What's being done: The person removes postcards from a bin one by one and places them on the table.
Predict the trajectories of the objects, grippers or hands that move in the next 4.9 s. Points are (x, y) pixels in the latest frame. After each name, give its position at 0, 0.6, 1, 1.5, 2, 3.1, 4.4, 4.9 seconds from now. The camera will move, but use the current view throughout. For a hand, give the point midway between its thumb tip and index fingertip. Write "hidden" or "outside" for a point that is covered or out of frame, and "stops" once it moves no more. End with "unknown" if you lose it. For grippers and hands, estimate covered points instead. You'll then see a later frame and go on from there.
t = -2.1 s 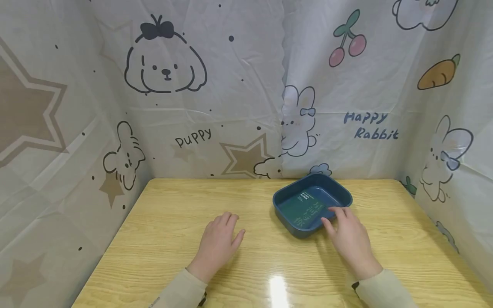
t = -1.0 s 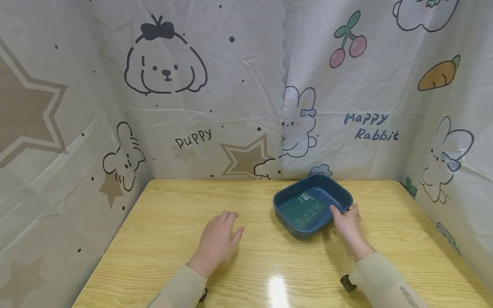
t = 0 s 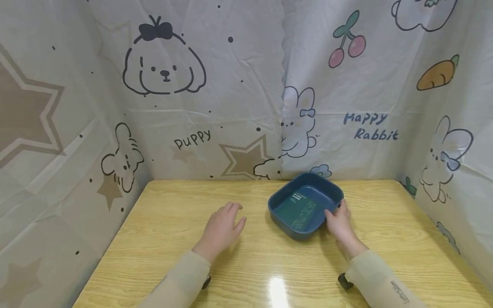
dark blue plastic bin: (306, 205) (296, 206) (292, 207) (289, 208) (287, 208) (278, 207) (272, 206) (272, 207)
green postcard with faint handwriting: (297, 211) (289, 213) (284, 213) (282, 215) (280, 215) (273, 215) (268, 215) (267, 215)
left hand: (239, 211) (248, 207) (253, 202) (254, 201) (254, 203) (247, 207) (242, 200) (242, 201)
right hand: (328, 201) (317, 199) (313, 198) (310, 197) (307, 196) (296, 193) (290, 193) (289, 194)

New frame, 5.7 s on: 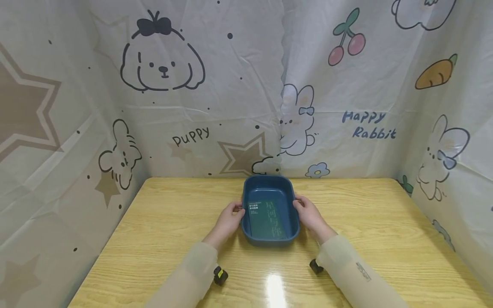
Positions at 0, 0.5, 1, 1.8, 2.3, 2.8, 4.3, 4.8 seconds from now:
dark blue plastic bin: (270, 210) (270, 215) (271, 221) (271, 229) (271, 233) (270, 236) stops
green postcard with faint handwriting: (266, 220) (266, 225) (266, 232) (266, 241) (266, 245) (267, 249) stops
left hand: (239, 205) (239, 211) (238, 217) (237, 224) (237, 228) (236, 231) stops
right hand: (287, 197) (287, 201) (288, 207) (289, 213) (289, 217) (289, 220) stops

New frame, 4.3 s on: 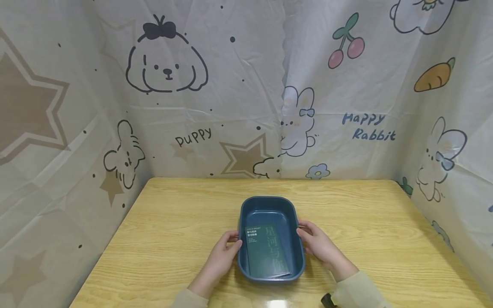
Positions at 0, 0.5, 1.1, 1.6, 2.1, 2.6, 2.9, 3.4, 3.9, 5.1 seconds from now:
right hand: (289, 223) (290, 224) (290, 223) (290, 225) (290, 224) (292, 214) (274, 218) (264, 229) stops

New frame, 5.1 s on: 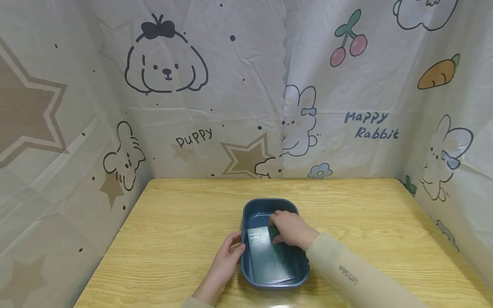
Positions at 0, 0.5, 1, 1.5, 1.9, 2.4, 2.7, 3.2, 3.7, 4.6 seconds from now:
green postcard with faint handwriting: (270, 254) (269, 251) (270, 246) (287, 226) (310, 224) (325, 229) (329, 235) (325, 245) stops
right hand: (266, 232) (267, 220) (269, 215) (289, 198) (310, 197) (321, 203) (323, 208) (319, 218) (321, 220) (320, 222)

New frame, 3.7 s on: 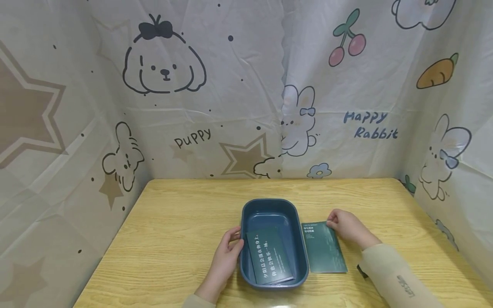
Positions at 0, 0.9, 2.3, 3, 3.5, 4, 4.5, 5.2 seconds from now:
right hand: (320, 220) (319, 222) (269, 228) (265, 233) (265, 233) (265, 230) (263, 220) (264, 216)

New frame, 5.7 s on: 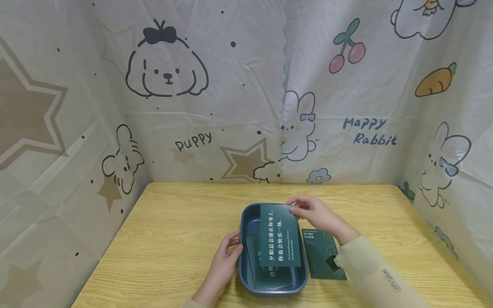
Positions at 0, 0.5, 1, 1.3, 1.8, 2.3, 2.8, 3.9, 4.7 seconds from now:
green postcard with two long white text lines: (280, 234) (310, 233) (327, 240) (324, 247) (324, 250) stops
right hand: (281, 205) (306, 202) (320, 211) (317, 219) (317, 223) (318, 227) (317, 227) (308, 216) (267, 231)

